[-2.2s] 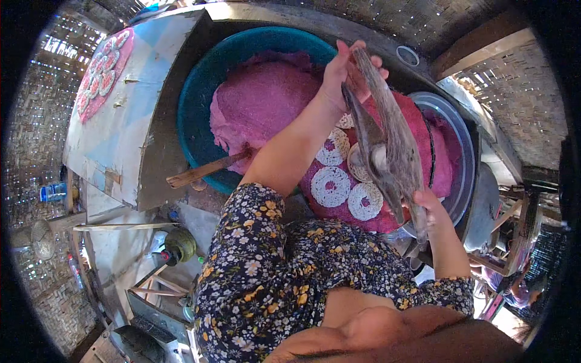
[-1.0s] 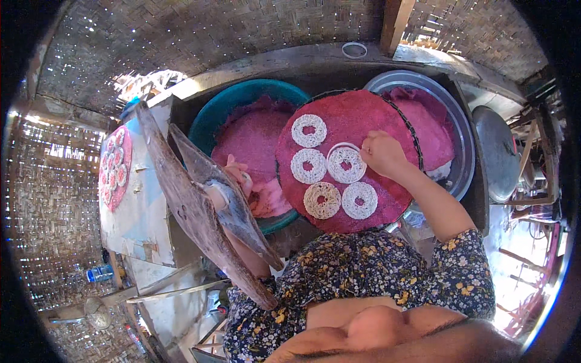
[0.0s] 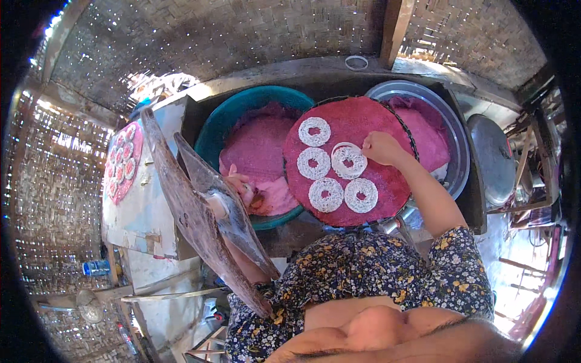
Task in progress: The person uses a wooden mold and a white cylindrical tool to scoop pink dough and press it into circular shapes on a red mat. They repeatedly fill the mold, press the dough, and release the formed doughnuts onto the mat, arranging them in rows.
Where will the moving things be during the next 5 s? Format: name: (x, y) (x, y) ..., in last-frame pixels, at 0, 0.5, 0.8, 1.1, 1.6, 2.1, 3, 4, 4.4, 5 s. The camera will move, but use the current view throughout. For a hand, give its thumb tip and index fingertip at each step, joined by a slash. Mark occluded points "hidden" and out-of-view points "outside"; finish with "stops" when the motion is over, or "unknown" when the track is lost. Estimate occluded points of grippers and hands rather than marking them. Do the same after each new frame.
wooden plunger with white cylinder: (193, 218) (195, 212) (194, 212) (197, 208) (197, 211) (187, 217) (188, 214) (205, 218) (346, 153) (391, 159)
wooden mold with metal tube: (227, 207) (230, 202) (229, 202) (231, 200) (230, 201) (221, 204) (226, 202) (240, 206) (319, 165) (363, 182)
thin white ring: (349, 159) (349, 158) (347, 158) (348, 157) (347, 158) (383, 166) (350, 189) stops
thin wooden spatula: hidden hidden hidden hidden hidden hidden (443, 174) (454, 162) stops
left hand: (240, 194)/(235, 187) (241, 190)/(241, 184) (240, 189)/(241, 183) (244, 189)/(244, 183) (238, 193)/(239, 189) (233, 189)/(232, 189) (251, 189)/(238, 187) (269, 200)/(253, 187) (328, 172)/(320, 158) (283, 97)/(322, 81)
right hand: (365, 151)/(367, 150) (366, 151)/(371, 152) (364, 149)/(369, 150) (366, 148)/(370, 150) (365, 148)/(369, 150) (404, 161)/(408, 163) (468, 179)/(466, 177) (383, 201)/(380, 203) (402, 200)/(369, 195) (424, 164)/(389, 194)

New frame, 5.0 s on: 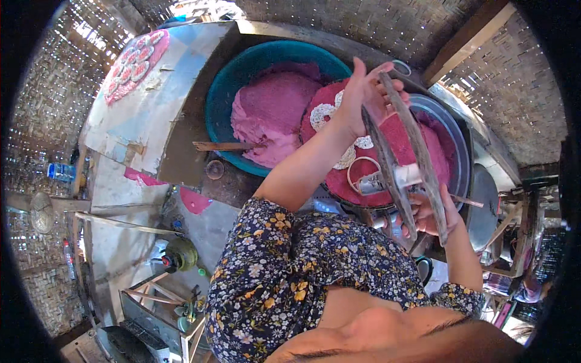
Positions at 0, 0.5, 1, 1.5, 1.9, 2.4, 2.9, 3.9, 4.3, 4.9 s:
wooden plunger with white cylinder: (423, 163) (398, 160) (395, 149) (374, 153) (374, 124) (238, 128) (240, 124) (240, 128) (247, 128) (245, 128)
wooden mold with metal tube: (389, 174) (377, 175) (384, 162) (359, 160) (352, 105) (269, 156) (273, 159) (272, 166) (277, 161) (280, 164)
thin white ring: (365, 174) (365, 174) (365, 174) (365, 174) (365, 174) (361, 177) (382, 159) (384, 156) (384, 156) (388, 146)
left hand: (351, 59)/(391, 65) (323, 83)/(354, 82) (334, 74)/(359, 79) (307, 76)/(342, 77) (365, 132)/(367, 112) (287, 120)/(281, 108) (286, 118)/(279, 111) (283, 119)/(276, 110) (289, 122)/(286, 114) (292, 121)/(290, 110)
right hand: (446, 182)/(401, 198) (422, 176)/(397, 191) (424, 170)/(409, 184) (401, 177)/(387, 187) (395, 152)/(377, 146) (379, 175)/(383, 177) (402, 162)/(403, 165) (422, 155)/(423, 158) (399, 158)/(402, 163) (402, 146)/(406, 152)

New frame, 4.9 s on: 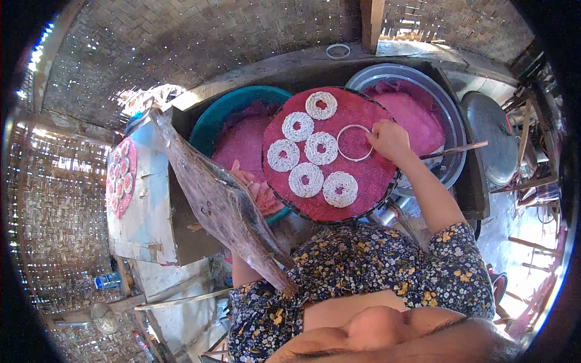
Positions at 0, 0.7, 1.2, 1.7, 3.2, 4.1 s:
wooden plunger with white cylinder: (216, 205) (245, 186) (252, 190) (308, 132) (358, 117) (368, 104)
wooden mold with metal tube: (257, 218) hidden hidden (281, 138) (354, 130) (358, 126)
left hand: (248, 179)/(244, 170) (257, 171)/(253, 159) (268, 177)/(266, 160) (304, 143)/(283, 123) (275, 87)/(298, 76) (353, 108)/(361, 115)
right hand: (369, 135)/(377, 136) (384, 120)/(389, 121) (372, 155)/(368, 152) (360, 178)/(337, 172) (387, 120)/(401, 142) (400, 120)/(402, 142)

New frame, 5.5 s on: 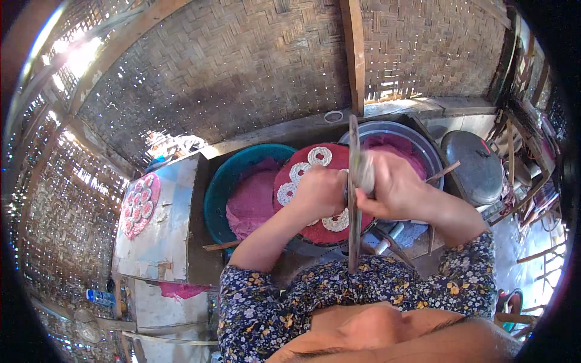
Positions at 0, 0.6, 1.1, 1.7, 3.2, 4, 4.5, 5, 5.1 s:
wooden plunger with white cylinder: (365, 172) (410, 147) (220, 192) (196, 210) (167, 213) (164, 221) (165, 239) (191, 235) (211, 233)
wooden mold with metal tube: (352, 195) (308, 190) (192, 241) (178, 254) (172, 241) (166, 245) (157, 259) (167, 260) (169, 253)
thin wooden spatula: (442, 172) (442, 172) (442, 172) (442, 172) (436, 180) (436, 184) (433, 191) (427, 193) (434, 186)
left hand: (348, 193)/(343, 183) (315, 175)/(319, 154) (179, 234)/(187, 224) (163, 252)/(171, 245) (153, 243)/(160, 224) (154, 238)/(151, 218) (148, 261)/(152, 224) (151, 260)/(163, 237) (153, 261)/(166, 234)
right hand: (362, 194)/(357, 155) (447, 146)/(456, 131) (376, 188)/(371, 180) (371, 185)/(366, 181) (443, 186)/(436, 176) (427, 198)/(427, 198) (428, 206)/(427, 205) (423, 208)/(423, 210) (428, 199)/(428, 198)

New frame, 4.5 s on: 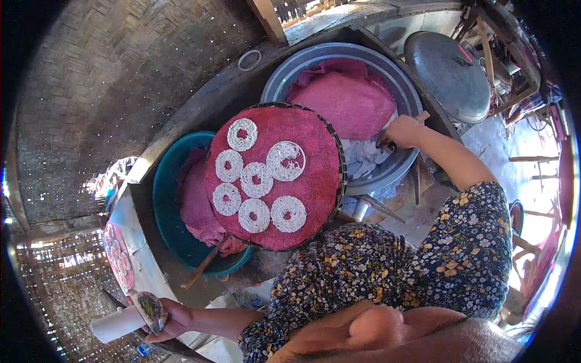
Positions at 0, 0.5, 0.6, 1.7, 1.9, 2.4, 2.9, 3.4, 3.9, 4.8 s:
wooden plunger with white cylinder: (145, 313) (158, 304) (170, 294) (355, 201) (362, 195) (336, 182) (358, 183) (348, 177) (360, 188) (346, 186)
wooden mold with metal tube: (153, 334) (158, 338) (155, 336) (327, 180) (334, 172) (294, 147) (330, 146) (313, 137) (332, 150) (309, 148)
thin wooden spatula: (404, 128) (397, 137) (404, 125) (452, 151) (424, 135) (410, 174) (397, 121) (431, 123) (393, 117) (390, 142)
lump of white dough: hidden (360, 167) (361, 155) (373, 163) (348, 177) (289, 158) (336, 143) (320, 133) (339, 148) (301, 141)
left hand: (149, 341)/(129, 308) (150, 345)/(141, 325) (151, 347)/(141, 326) (339, 185)/(327, 156) (347, 174)/(337, 143) (313, 150)/(305, 127) (346, 152)/(333, 128) (330, 146)/(325, 120) (347, 160)/(337, 131) (325, 154)/(314, 126)
right hand: (400, 140)/(398, 138) (395, 149)/(395, 149) (398, 135)/(398, 133) (448, 156)/(427, 129) (410, 141)/(400, 114) (424, 156)/(448, 135) (363, 156)/(373, 141) (430, 134)/(444, 109) (371, 153)/(379, 132) (401, 147)/(405, 133)

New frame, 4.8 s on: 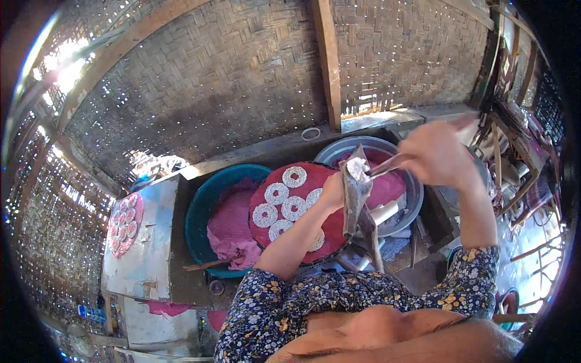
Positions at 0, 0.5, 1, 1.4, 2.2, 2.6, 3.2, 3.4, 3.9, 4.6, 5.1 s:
wooden plunger with white cylinder: (374, 222) (377, 209) (378, 212) (345, 211) (359, 180) (353, 177) (320, 174) (318, 160) (350, 141) (334, 171) (336, 183)
wooden mold with metal tube: (355, 188) (354, 172) (356, 173) (295, 170) (304, 212) (306, 203) (316, 200) (312, 185) (326, 203) (323, 189) (324, 199)
thin wooden spatula: (409, 156) (405, 167) (404, 177) (409, 196) (419, 199) (419, 199) (419, 199) hidden hidden hidden hidden
lump of white dough: (358, 169) (356, 159) (357, 155) (298, 164) (307, 215) (309, 206) hidden hidden hidden hidden hidden
left hand: (365, 193)/(362, 175) (358, 176)/(356, 159) (366, 177)/(358, 165) (318, 180)/(320, 172) (316, 218)/(314, 195) (317, 216)/(313, 194) (328, 212)/(323, 184) (324, 191)/(316, 175) (289, 176)/(265, 86) (274, 149)/(288, 145) (276, 156)/(289, 153)
right hand: (414, 162)/(415, 153) (406, 174)/(415, 169) (393, 175)/(400, 170) (414, 201)/(423, 197) (376, 169)/(347, 169) (354, 186)/(356, 149) (327, 227)/(322, 179) (339, 203)/(331, 152) (400, 196)/(365, 199) (359, 186)/(358, 195) (362, 198)/(359, 208)

